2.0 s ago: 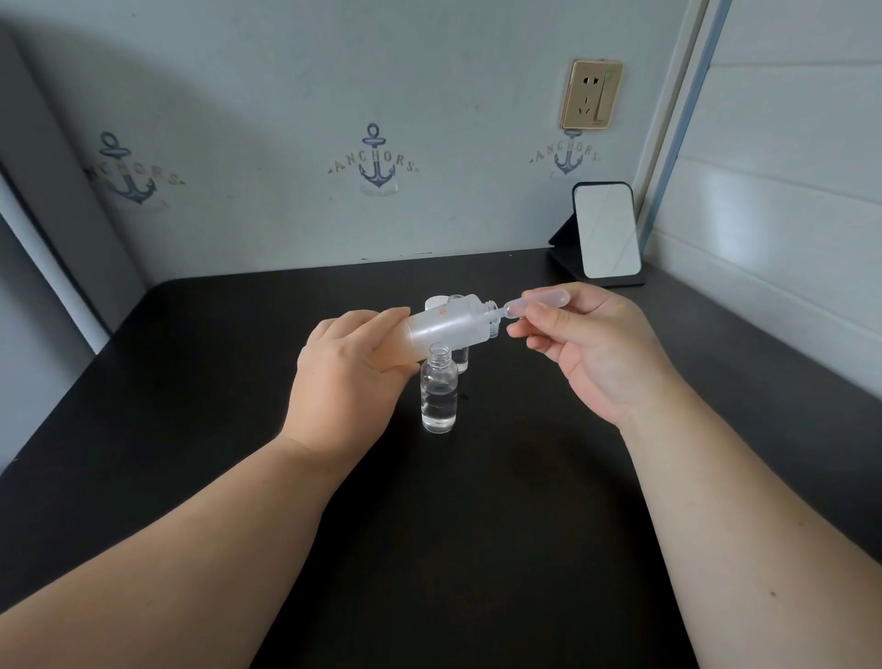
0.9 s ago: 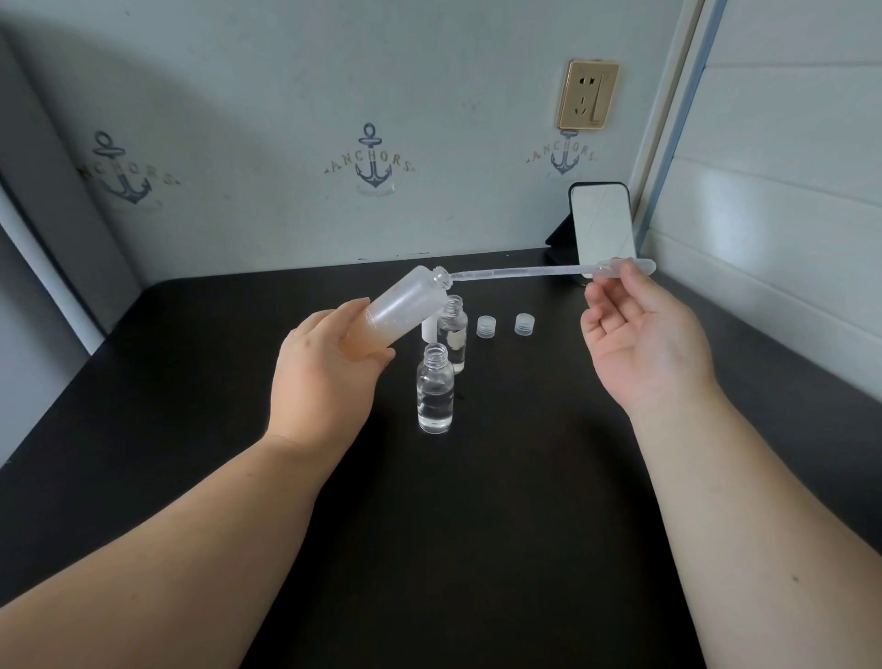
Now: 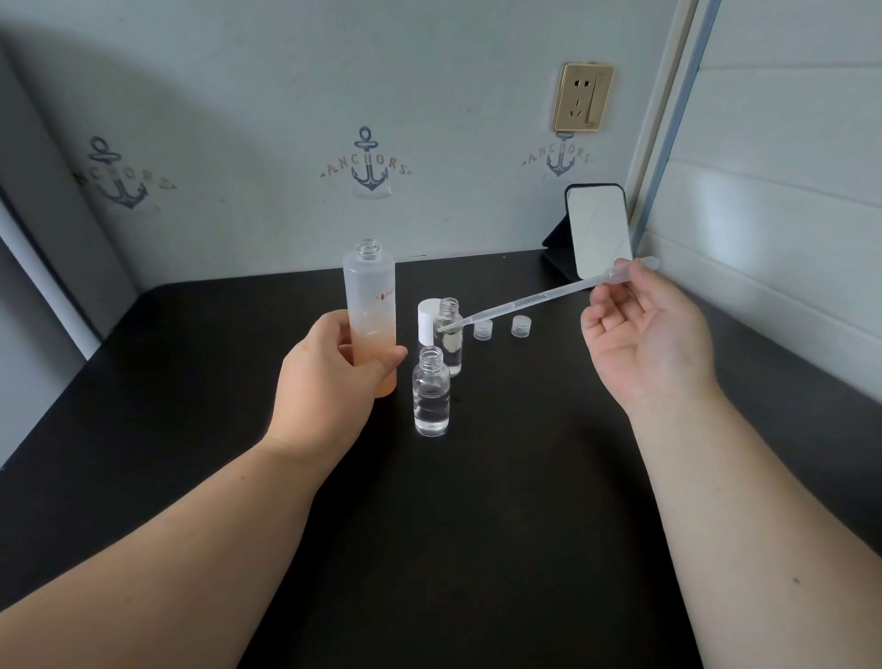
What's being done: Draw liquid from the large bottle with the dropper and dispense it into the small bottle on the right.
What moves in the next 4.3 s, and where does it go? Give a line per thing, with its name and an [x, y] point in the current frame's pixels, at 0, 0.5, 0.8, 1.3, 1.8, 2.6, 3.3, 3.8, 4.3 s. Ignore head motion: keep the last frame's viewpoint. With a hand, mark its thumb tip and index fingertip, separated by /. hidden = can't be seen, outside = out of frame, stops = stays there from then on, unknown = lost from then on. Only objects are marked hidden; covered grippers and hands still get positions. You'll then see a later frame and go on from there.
plastic dropper: [547, 295] [540, 304] [542, 302] [545, 299] [543, 301] [543, 303] [540, 303] [540, 294] [514, 280]
left hand: [396, 344]/[360, 313] [385, 339]/[354, 307] [346, 345]/[355, 328] [445, 398]/[431, 378] [445, 404]/[435, 367] [445, 403]/[436, 368] [446, 407]/[436, 375] [368, 336]/[366, 317] [392, 340]/[363, 308]
right hand: [616, 268]/[609, 267] [608, 267]/[602, 269] [611, 263]/[605, 262] [613, 256]/[609, 256] [609, 259]/[609, 263] [607, 264]/[607, 257] [604, 273]/[599, 262] [607, 269]/[600, 270] [593, 269]/[587, 271]

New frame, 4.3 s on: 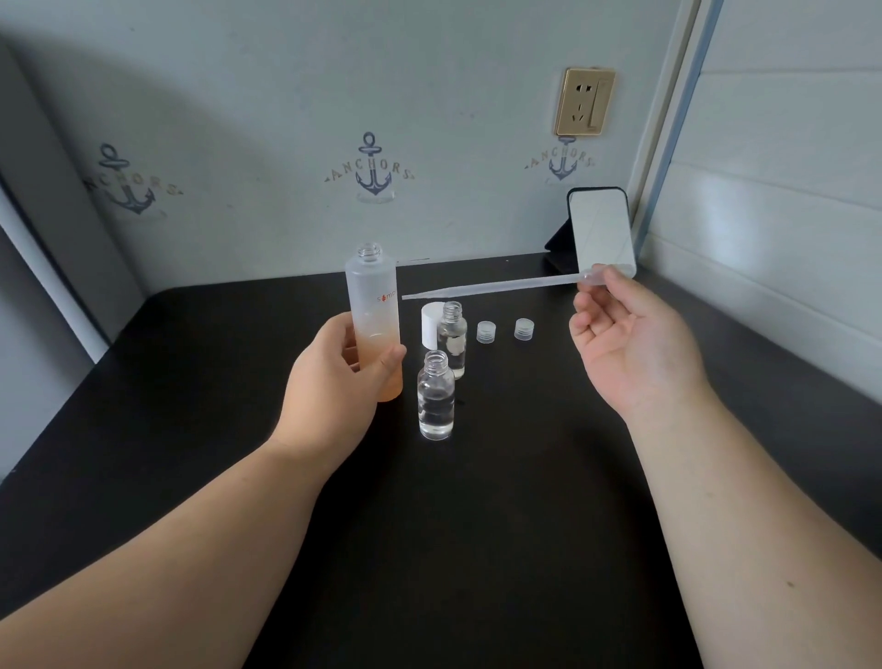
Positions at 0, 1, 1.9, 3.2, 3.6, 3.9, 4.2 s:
large frosted orange bottle: [375, 323] [389, 317] [426, 339] [393, 324] [370, 307] [375, 322] [374, 323]
plastic dropper: [517, 284] [549, 274] [497, 319] [535, 283] [546, 281] [547, 296] [545, 307]
left hand: [396, 343]/[367, 312] [383, 352]/[373, 304] [402, 364]/[396, 312] [382, 355]/[367, 304] [385, 339]/[362, 310] [394, 341]/[361, 310] [399, 342]/[361, 310]
right hand: [596, 273]/[589, 275] [618, 268]/[620, 265] [514, 317]/[508, 310] [599, 275]/[595, 275] [621, 271]/[612, 270] [617, 271]/[610, 273] [613, 271]/[608, 272]

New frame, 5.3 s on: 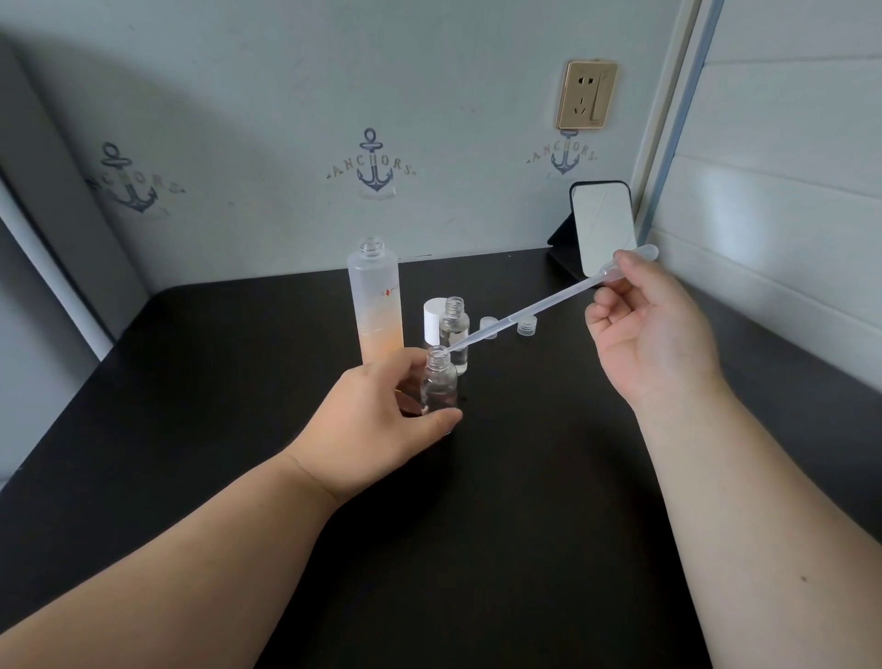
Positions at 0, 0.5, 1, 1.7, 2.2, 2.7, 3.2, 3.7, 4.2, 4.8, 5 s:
large frosted orange bottle: [378, 317] [378, 317] [378, 317] [378, 317] [378, 317] [384, 317] [392, 312] [407, 328] [428, 336] [414, 333] [411, 332]
plastic dropper: [547, 302] [548, 302] [548, 302] [547, 293] [544, 289] [544, 264] [548, 259] [527, 289] [497, 315] [494, 304] [506, 297]
left hand: [455, 414]/[444, 363] [450, 407]/[445, 366] [453, 407]/[446, 365] [456, 413]/[439, 366] [391, 339]/[346, 291] [399, 343]/[384, 317] [402, 347]/[397, 311] [386, 364]/[381, 307] [400, 368]/[399, 314] [394, 367]/[388, 309] [392, 365]/[384, 307]
right hand: [611, 261]/[615, 268] [613, 259]/[614, 264] [609, 261]/[616, 262] [617, 264]/[612, 262] [612, 265]/[606, 265] [619, 259]/[609, 260] [624, 255]/[615, 254] [583, 275]/[587, 272] [514, 313]/[512, 307] [548, 292]/[538, 287] [564, 283]/[556, 278]

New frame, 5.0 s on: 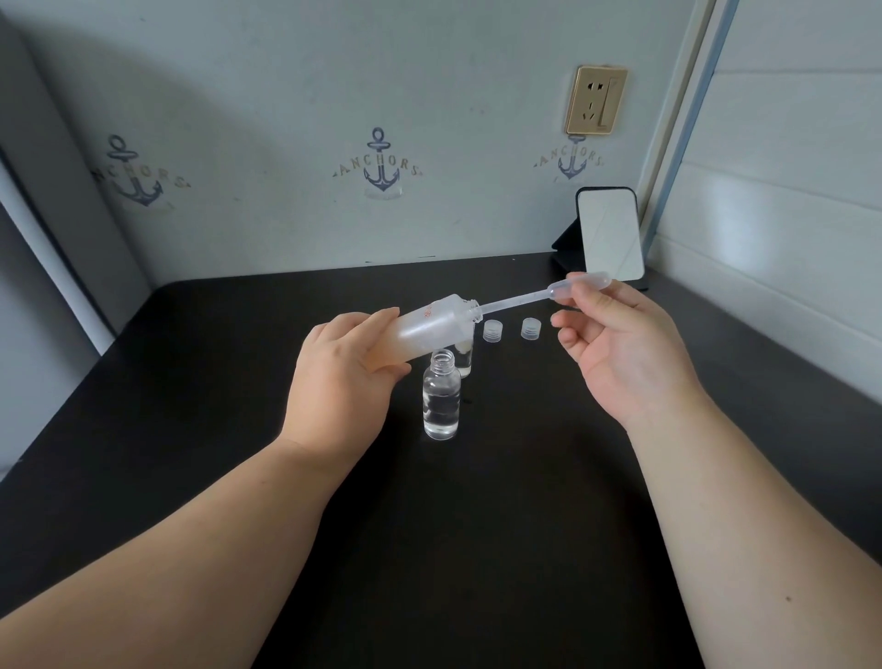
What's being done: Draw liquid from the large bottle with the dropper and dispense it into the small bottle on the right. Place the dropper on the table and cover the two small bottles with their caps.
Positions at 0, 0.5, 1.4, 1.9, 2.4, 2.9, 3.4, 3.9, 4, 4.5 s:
large frosted orange bottle: [416, 334] [397, 322] [372, 317] stops
plastic dropper: [513, 302] [557, 281] [555, 305] [555, 305] [554, 305] [553, 306] [551, 310] [553, 305] [548, 305] [499, 403]
small clear bottle: [441, 399] [441, 399] [441, 399] [441, 399] [441, 396] [442, 396] [442, 396] [438, 381] stops
left hand: [396, 367]/[390, 308] [386, 356]/[371, 301] [398, 339]/[359, 306] [378, 375]/[395, 329] [454, 417]/[451, 384] [455, 418]/[454, 387] [454, 417]/[452, 390] [452, 403]/[456, 372] [436, 403]/[456, 362] [368, 327]/[385, 311]
right hand: [571, 289]/[564, 284] [623, 273]/[618, 270] [623, 266]/[621, 270] [622, 265]/[624, 273] [617, 265]/[624, 269] [617, 269]/[622, 263] [613, 275]/[619, 267] [616, 285]/[614, 282] [617, 289]/[619, 280] [576, 388]/[580, 368]

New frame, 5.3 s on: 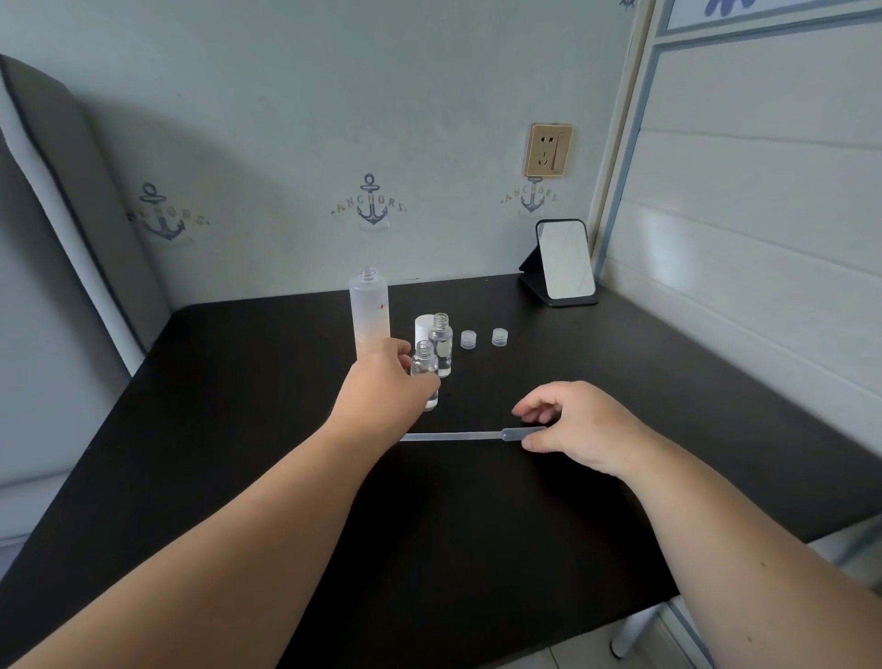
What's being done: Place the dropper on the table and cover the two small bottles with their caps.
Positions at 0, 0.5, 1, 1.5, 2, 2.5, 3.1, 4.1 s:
small translucent cap: [469, 339] [469, 339] [472, 341] [484, 362] [456, 340] [457, 351] stops
left hand: [425, 374]/[409, 343] [433, 373]/[417, 361] [437, 373]/[422, 364] [441, 372]/[422, 357] [452, 374]/[443, 354] stops
right hand: [522, 447]/[512, 419] [481, 357]/[479, 336] [472, 348]/[460, 331] [477, 350]/[478, 339] [460, 336]/[453, 324] [462, 354]/[449, 335] [458, 346]/[453, 327] [462, 345]/[453, 327]

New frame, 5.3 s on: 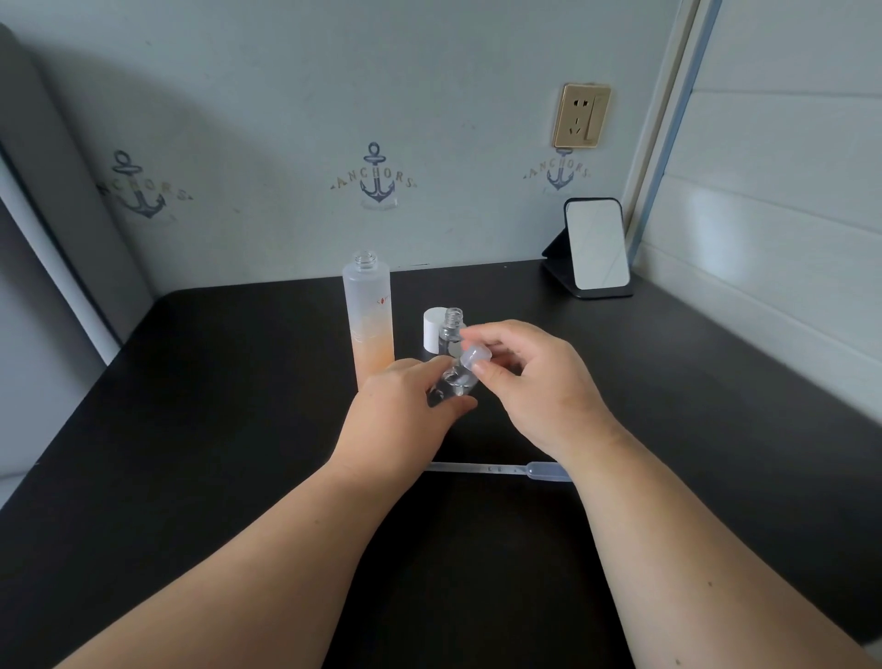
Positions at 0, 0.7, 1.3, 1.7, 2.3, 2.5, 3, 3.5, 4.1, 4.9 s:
small clear bottle: [456, 381] [507, 342] [502, 336] stops
small clear bottle: [452, 335] [452, 335] [452, 335] [457, 331] [460, 337] [460, 353] [454, 381] [468, 382] stops
small translucent cap: [475, 357] [516, 310] [502, 312] stops
small translucent cap: hidden hidden [522, 332] [522, 332] [546, 345] [553, 350] [482, 351] [490, 356] stops
left hand: [470, 388]/[460, 365] [449, 385]/[428, 347] [460, 366]/[434, 357] [462, 350]/[427, 336] [463, 353]/[437, 344] [464, 367]/[441, 352] [462, 388]/[451, 378] [471, 389]/[465, 387] stops
right hand: [476, 357]/[463, 331] [517, 311]/[509, 288] [538, 296]/[524, 280] [535, 331]/[519, 303] [549, 344]/[539, 324] [548, 343]/[548, 327] [491, 351]/[478, 326] [499, 358]/[483, 331] [501, 356]/[487, 333] [501, 354]/[492, 322]

